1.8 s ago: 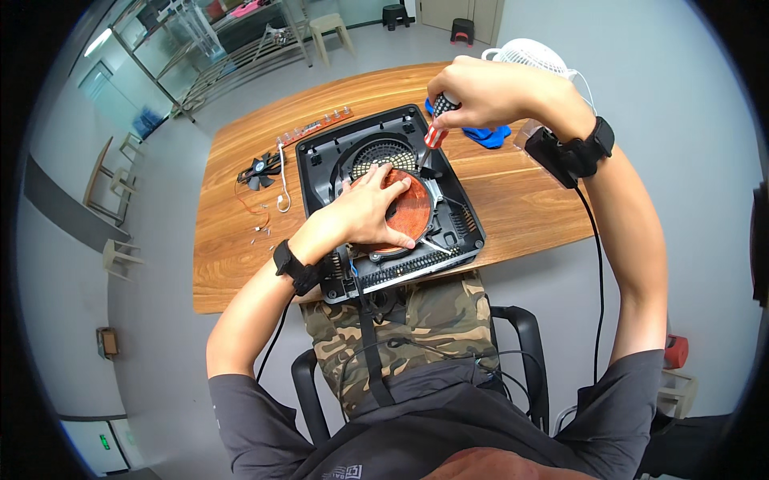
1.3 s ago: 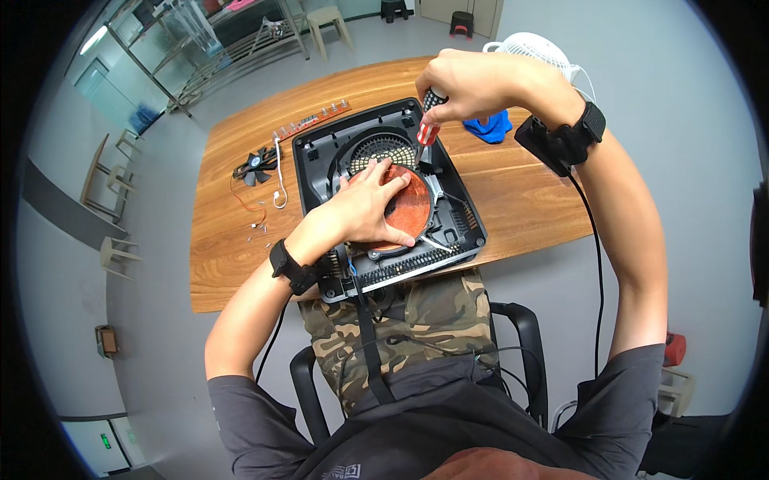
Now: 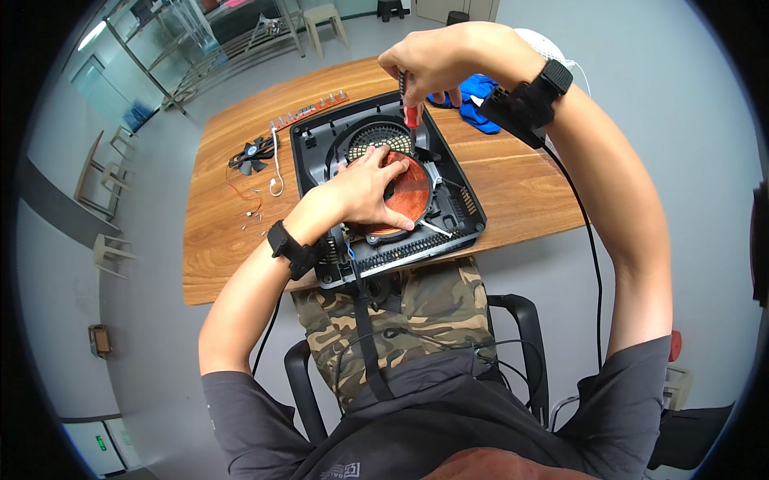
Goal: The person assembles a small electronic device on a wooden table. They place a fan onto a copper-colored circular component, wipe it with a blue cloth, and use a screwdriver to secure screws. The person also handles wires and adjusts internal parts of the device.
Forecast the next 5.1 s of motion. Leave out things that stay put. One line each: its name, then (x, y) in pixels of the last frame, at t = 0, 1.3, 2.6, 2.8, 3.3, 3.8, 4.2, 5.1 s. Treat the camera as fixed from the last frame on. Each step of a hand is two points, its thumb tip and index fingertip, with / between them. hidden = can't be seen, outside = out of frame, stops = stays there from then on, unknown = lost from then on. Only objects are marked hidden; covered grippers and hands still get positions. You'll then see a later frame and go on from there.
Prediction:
right hand: (407, 101)/(416, 78) (394, 98)/(440, 90) (399, 90)/(404, 68) (394, 91)/(409, 82) (416, 91)/(435, 85) (397, 94)/(434, 96) (389, 81)/(429, 79) (405, 96)/(416, 90)

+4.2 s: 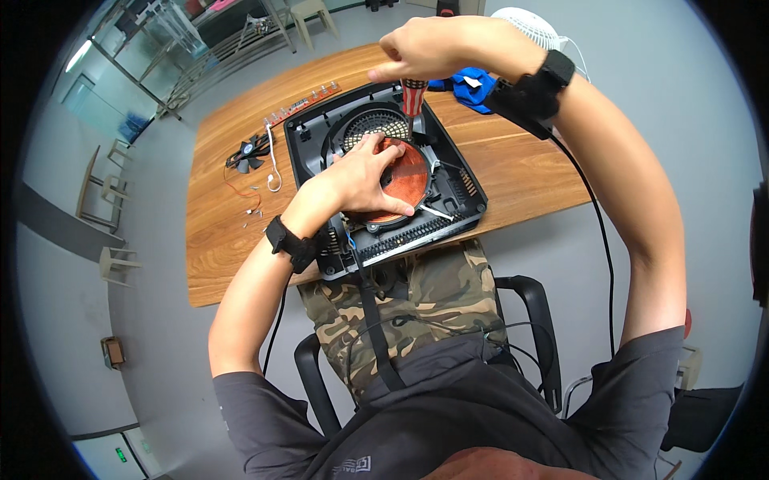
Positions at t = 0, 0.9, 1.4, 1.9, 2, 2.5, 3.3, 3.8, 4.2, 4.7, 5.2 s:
left hand: (408, 213)/(401, 146) (409, 215)/(400, 148) (409, 216)/(400, 148) (411, 215)/(403, 146) (410, 214)/(402, 146) (410, 216)/(401, 148) (411, 216)/(401, 148) (411, 217)/(401, 149) (414, 216)/(405, 150) (417, 216)/(406, 150) (379, 202)/(376, 160)
right hand: (383, 66)/(424, 62) (400, 81)/(411, 74) (418, 90)/(416, 63) (412, 84)/(414, 61) (409, 90)/(414, 69) (415, 79)/(407, 61) (404, 91)/(425, 70) (398, 79)/(444, 67) (415, 89)/(421, 61) (401, 82)/(452, 75) (403, 89)/(450, 77)

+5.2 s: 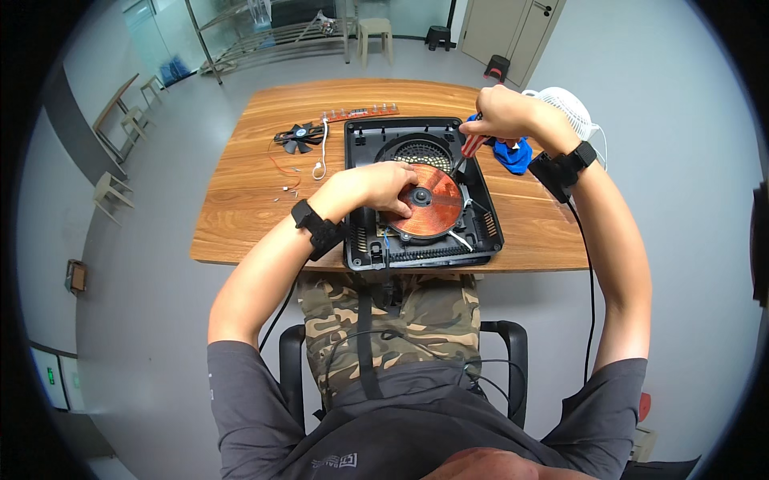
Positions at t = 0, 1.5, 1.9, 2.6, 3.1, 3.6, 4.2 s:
screwdriver with stars-and-stripes handle: (471, 145) (515, 134) (508, 154) (501, 174) (495, 182) (494, 182) (503, 197)
small black cooling fan: (299, 136) (299, 136) (303, 135) (305, 132) (301, 137) (293, 137) (355, 124)
blue cloth: (511, 152) (511, 152) (511, 152) (511, 152) (511, 152) (511, 152) (498, 128)
left hand: (409, 218)/(414, 183) (316, 162)/(316, 156) (293, 150)/(294, 140) (296, 146)/(302, 129) (294, 147)/(298, 132) (285, 143)/(287, 129) (342, 137)/(345, 112)
right hand: (462, 130)/(500, 133) (527, 130)/(536, 127) (522, 157)/(529, 152) (508, 185)/(518, 181) (496, 199)/(509, 191) (490, 184)/(511, 189) (483, 145)/(486, 120)

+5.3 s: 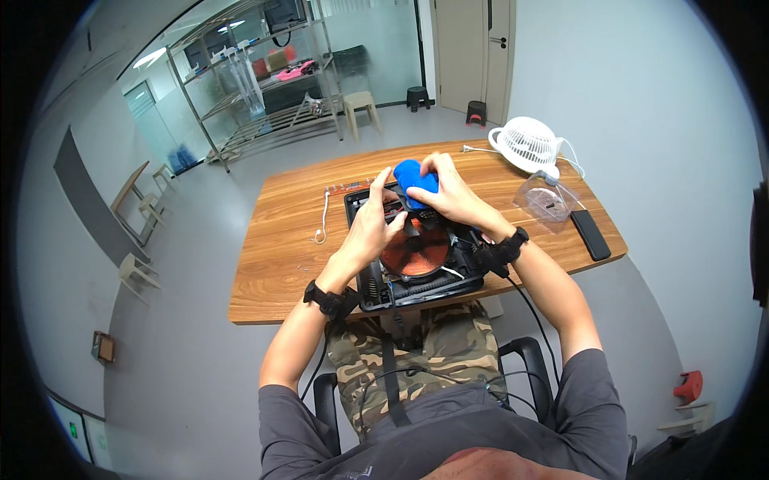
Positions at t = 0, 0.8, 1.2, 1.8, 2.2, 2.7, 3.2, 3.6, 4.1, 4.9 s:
small black cooling fan: (398, 205) (415, 207) (421, 200) (414, 208) (417, 220) (413, 212) (390, 189) (384, 180) (407, 189) (400, 194)
blue cloth: (417, 184) (434, 181) (448, 174) (430, 190) (427, 188) (420, 183) (437, 188) (426, 195) (430, 191) (440, 190)
left hand: (403, 216)/(388, 169) (410, 222)/(411, 186) (411, 214)/(411, 182) (406, 222)/(408, 191) (406, 231)/(413, 204) (405, 222)/(398, 184) (393, 202)/(377, 175) (393, 194)/(371, 176) (414, 208)/(389, 190) (404, 195)/(388, 191)
right hand: (411, 198)/(417, 171) (419, 185)/(422, 165) (434, 161)/(439, 150) (430, 190)/(426, 165) (422, 194)/(414, 168) (421, 183)/(424, 163) (428, 166)/(427, 156) (412, 183)/(416, 163) (422, 177)/(432, 156) (429, 167)/(432, 155)

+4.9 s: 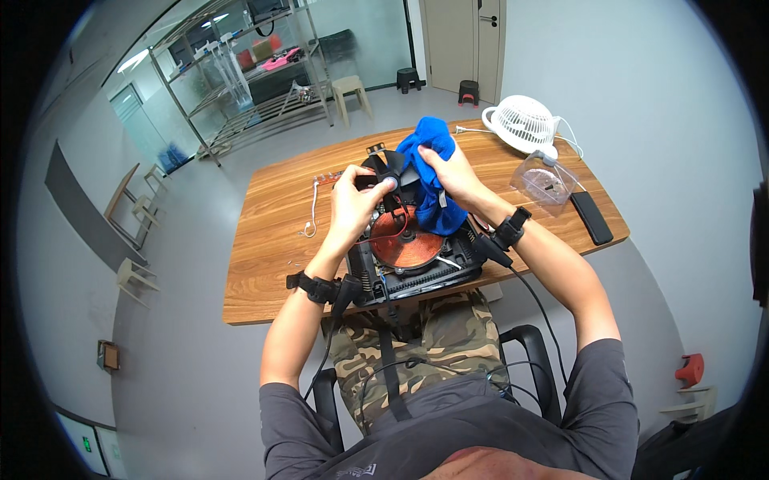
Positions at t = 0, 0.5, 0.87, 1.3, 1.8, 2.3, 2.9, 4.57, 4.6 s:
small black cooling fan: (389, 181) (398, 183) (380, 169) (392, 178) (384, 169) (392, 175) (385, 181) (379, 174) (381, 174)
left hand: (394, 182)/(377, 178) (399, 184)/(383, 183) (379, 167)/(366, 167) (390, 182)/(378, 178) (383, 173)/(373, 174) (379, 179)/(374, 188) (389, 177)/(378, 175) (380, 171)/(372, 168) (380, 172)/(373, 169)
right hand: (420, 151)/(423, 138) (409, 166)/(416, 144) (416, 155)/(415, 143) (407, 178)/(409, 149) (416, 162)/(418, 144) (416, 174)/(414, 150) (424, 149)/(420, 145) (415, 146)/(417, 138) (421, 142)/(419, 137)

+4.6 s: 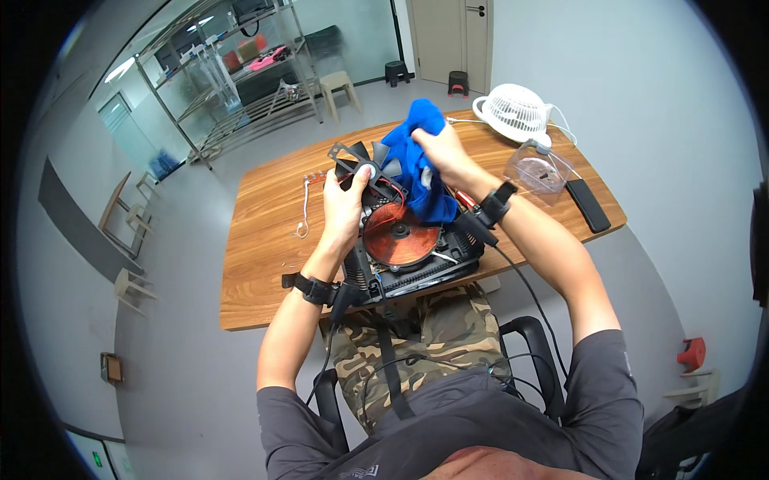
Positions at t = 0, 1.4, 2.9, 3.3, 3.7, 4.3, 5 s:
small black cooling fan: (368, 172) (348, 190) (387, 179) (388, 184) (396, 193) stops
blue cloth: (421, 162) (469, 159) (448, 153) stops
left hand: (366, 170)/(359, 167) (352, 186)/(332, 163) (364, 190)/(361, 182) (367, 193)/(363, 188) (374, 200)/(371, 196) (366, 216)/(368, 202) (365, 217)/(366, 204)
right hand: (407, 137)/(405, 132) (462, 149)/(461, 135) (406, 181)/(403, 164) (416, 179)/(407, 167) (424, 188)/(412, 177) (429, 188)/(416, 181) (430, 190)/(418, 182)

